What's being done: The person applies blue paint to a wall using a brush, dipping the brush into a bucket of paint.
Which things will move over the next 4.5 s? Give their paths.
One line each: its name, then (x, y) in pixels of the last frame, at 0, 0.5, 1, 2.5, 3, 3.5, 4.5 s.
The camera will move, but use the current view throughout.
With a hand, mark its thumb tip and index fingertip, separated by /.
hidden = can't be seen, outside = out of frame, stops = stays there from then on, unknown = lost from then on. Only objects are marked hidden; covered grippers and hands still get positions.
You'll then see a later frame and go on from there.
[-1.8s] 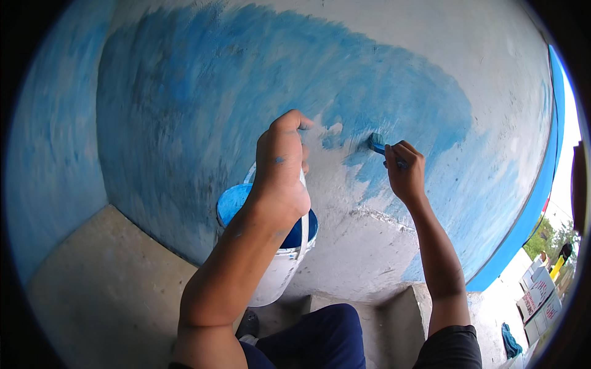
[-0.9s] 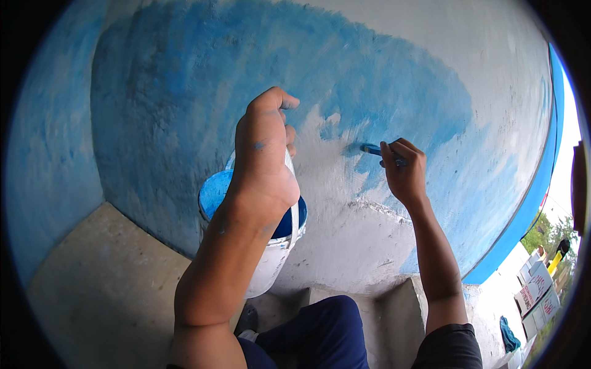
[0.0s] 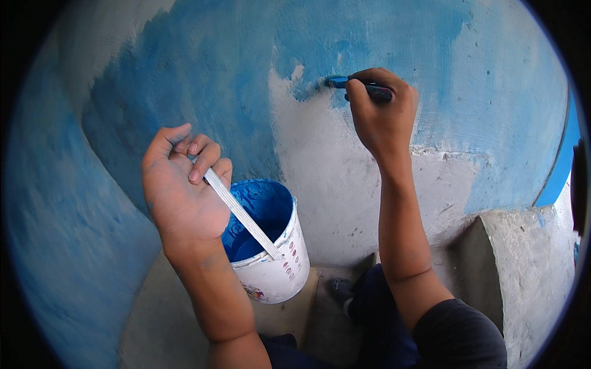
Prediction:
white bucket of blue paint: (263, 242) (266, 247) (254, 254) (241, 244) (242, 248) (240, 249) (245, 251)
blue paintbrush: (353, 86) (355, 97) (358, 130) (340, 122) (318, 148) (324, 123) (295, 150)
left hand: (180, 122)/(179, 146) (183, 121)/(182, 146) (187, 120)/(184, 145) (148, 137)/(152, 159) (138, 136)/(140, 163) (132, 135)/(135, 166) (143, 132)/(144, 163)
right hand: (356, 81)/(352, 74) (351, 115)/(351, 102) (362, 133)/(361, 130) (335, 126)/(341, 124) (317, 144)/(319, 140) (321, 134)/(322, 126) (302, 172)/(297, 159)

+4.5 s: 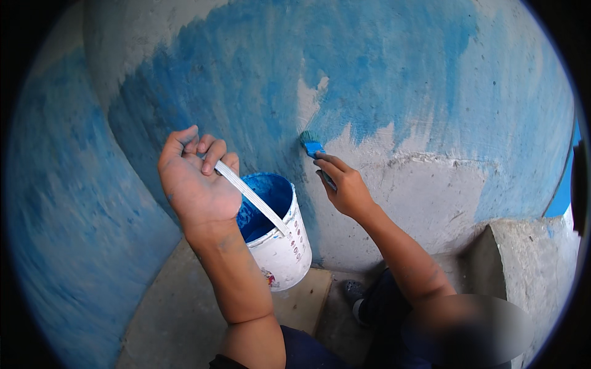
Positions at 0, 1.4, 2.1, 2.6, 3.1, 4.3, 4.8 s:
blue paintbrush: (317, 155) (334, 95) (314, 134) (316, 121) (302, 129) (342, 87) (365, 143)
right hand: (322, 175)/(318, 163) (334, 105)/(334, 98) (313, 142)/(306, 133) (319, 128)/(313, 121) (305, 140)/(300, 132) (342, 102)/(336, 89) (366, 156)/(364, 144)

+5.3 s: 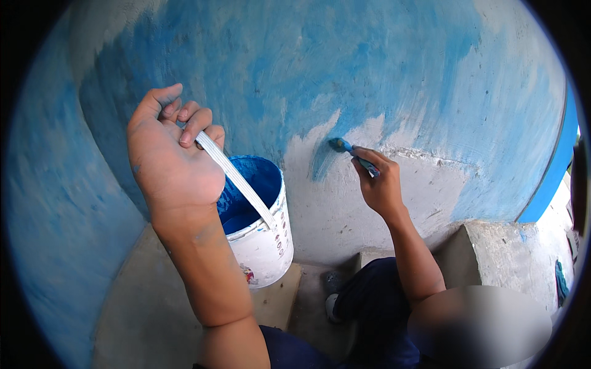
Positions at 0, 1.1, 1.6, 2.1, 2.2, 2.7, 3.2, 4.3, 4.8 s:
white bucket of blue paint: (253, 221) (265, 223) (264, 226) (261, 226) (260, 227) (258, 236) (254, 246) (253, 265) (257, 269)
blue paintbrush: (354, 154) (393, 140) (364, 166) (333, 171) (322, 190) (327, 172) (340, 139) (324, 138) (306, 157)
left hand: (173, 88)/(170, 110) (198, 76)/(185, 105) (196, 83)/(184, 112) (197, 83)/(187, 104) (201, 84)/(194, 101) (245, 115)/(235, 128) (254, 170)/(247, 179) (259, 228)/(257, 238) (262, 238)/(261, 246)
right hand: (356, 162)/(356, 151) (390, 151)/(397, 139) (366, 168)/(366, 162) (337, 199)/(330, 185) (328, 205)/(323, 196) (331, 188)/(328, 181) (343, 156)/(340, 147) (326, 150)/(321, 141) (309, 167)/(306, 159)

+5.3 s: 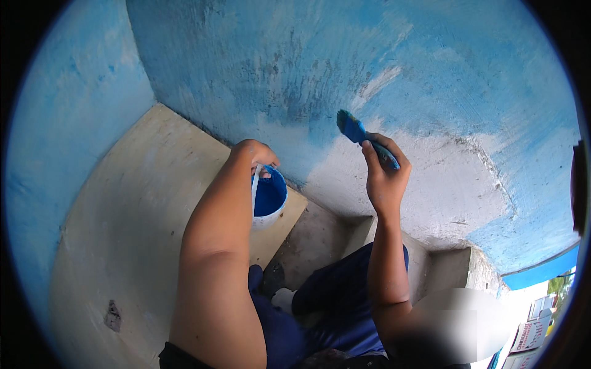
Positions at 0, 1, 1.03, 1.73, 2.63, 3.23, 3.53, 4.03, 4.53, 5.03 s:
white bucket of blue paint: (266, 196) (267, 198) (266, 198) (282, 205) (298, 198) (298, 197) (298, 196) (272, 193) (286, 132) (330, 138)
blue paintbrush: (366, 138) (295, 203) (294, 203) (306, 202) (318, 189) (325, 191) (322, 191) (306, 184) (347, 157) (406, 102)
left hand: (274, 166)/(269, 171) (247, 189)/(236, 192) (248, 189)/(238, 192) (277, 195)/(270, 190) (298, 183)/(288, 188) (302, 180)/(290, 187) (299, 179)/(290, 186) (285, 146)/(276, 151) (285, 54)/(276, 65) outside
right hand: (366, 144)/(369, 139) (292, 202)/(294, 197) (293, 203)/(295, 197) (303, 203)/(306, 198) (323, 192)/(326, 186) (323, 190)/(323, 186) (321, 192)/(321, 187) (310, 187)/(308, 185) (360, 171)/(355, 160) (400, 126)/(411, 107)

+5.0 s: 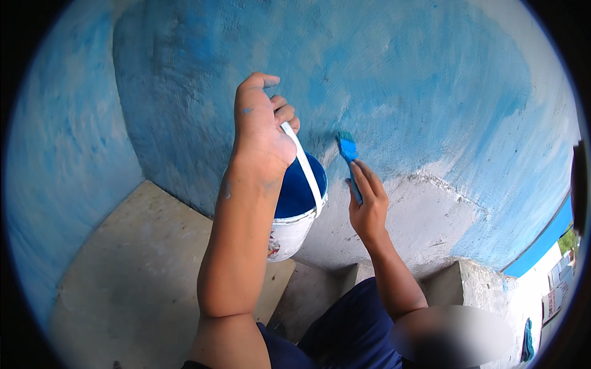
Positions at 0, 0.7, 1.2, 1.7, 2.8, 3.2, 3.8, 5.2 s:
white bucket of blue paint: (292, 205) (228, 202) (226, 210) (208, 208) (217, 206) (218, 207) (245, 211) (263, 234)
blue paintbrush: (351, 161) (338, 175) (340, 175) (344, 165) (321, 186) (344, 145) (343, 185) (319, 225)
left hand: (273, 78)/(266, 102) (227, 65)/(217, 92) (216, 64)/(207, 91) (219, 61)/(208, 88) (229, 60)/(219, 87) (219, 66)/(208, 97) (206, 72)/(202, 88) (265, 166)/(258, 179)
right hand: (350, 182)/(355, 164) (343, 188)/(343, 173) (349, 189)/(346, 179) (344, 187)/(343, 178) (331, 196)/(325, 184) (346, 167)/(343, 155) (344, 207)/(341, 195) (320, 241)/(319, 234)

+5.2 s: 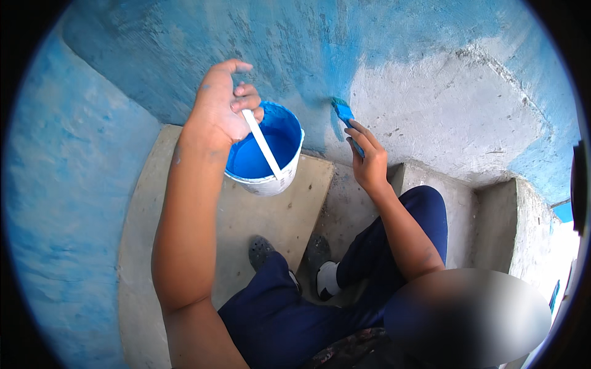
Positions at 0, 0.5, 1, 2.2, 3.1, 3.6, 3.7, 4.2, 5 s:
white bucket of blue paint: (264, 149) (300, 179) (283, 193) stops
blue paintbrush: (347, 121) (343, 139) (340, 146) (327, 158) (382, 173) (322, 161) (327, 159) (377, 172) (330, 161)
left hand: (244, 64)/(239, 83) (291, 141)/(284, 147) (282, 155)/(280, 162) (262, 168)/(262, 167) (261, 174)/(256, 166) stops
right hand: (351, 140)/(348, 132) (356, 133)/(352, 134) (350, 137)/(348, 137) (339, 174)/(331, 166) (380, 185)/(378, 181) (330, 174)/(324, 166) (335, 173)/(329, 165) (378, 185)/(376, 181) (336, 172)/(332, 163)

